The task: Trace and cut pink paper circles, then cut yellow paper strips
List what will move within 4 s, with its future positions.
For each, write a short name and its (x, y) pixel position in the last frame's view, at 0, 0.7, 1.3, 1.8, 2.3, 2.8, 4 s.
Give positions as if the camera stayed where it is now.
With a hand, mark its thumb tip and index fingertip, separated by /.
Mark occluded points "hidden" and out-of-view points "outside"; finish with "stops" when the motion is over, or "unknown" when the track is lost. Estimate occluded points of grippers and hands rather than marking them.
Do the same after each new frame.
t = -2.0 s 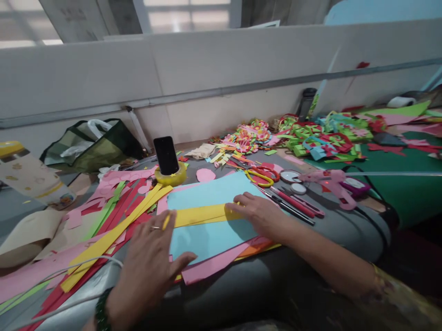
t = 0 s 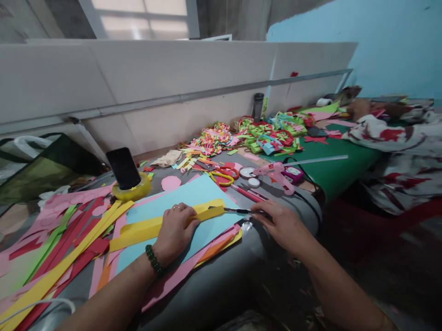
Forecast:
yellow paper strip: (166, 224) (167, 223) (169, 223) (170, 223) (171, 223) (177, 220) (178, 221)
black pen-shaped craft knife: (237, 211) (238, 218) (225, 225) (220, 225) (212, 230) (214, 229) (168, 256)
left hand: (197, 219)/(197, 218) (223, 243)/(218, 211) (218, 243)/(212, 210) unknown
right hand: (255, 213)/(250, 211) (253, 216)/(246, 216) (240, 224)/(232, 223) (238, 224)/(227, 224) (235, 227)/(224, 227) (235, 226)/(225, 225) (200, 249)/(190, 253)

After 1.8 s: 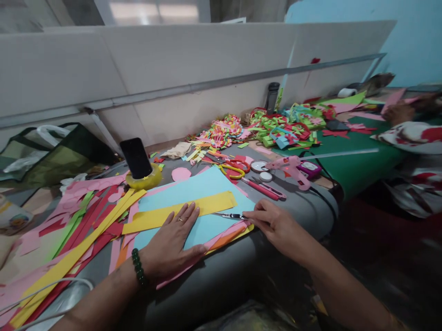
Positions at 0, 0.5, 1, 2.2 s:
black pen-shaped craft knife: (235, 216) (229, 218) (231, 219) (194, 238)
right hand: (250, 217)/(238, 217) (247, 219)/(236, 219) (247, 219)/(236, 217) (212, 238)/(202, 242)

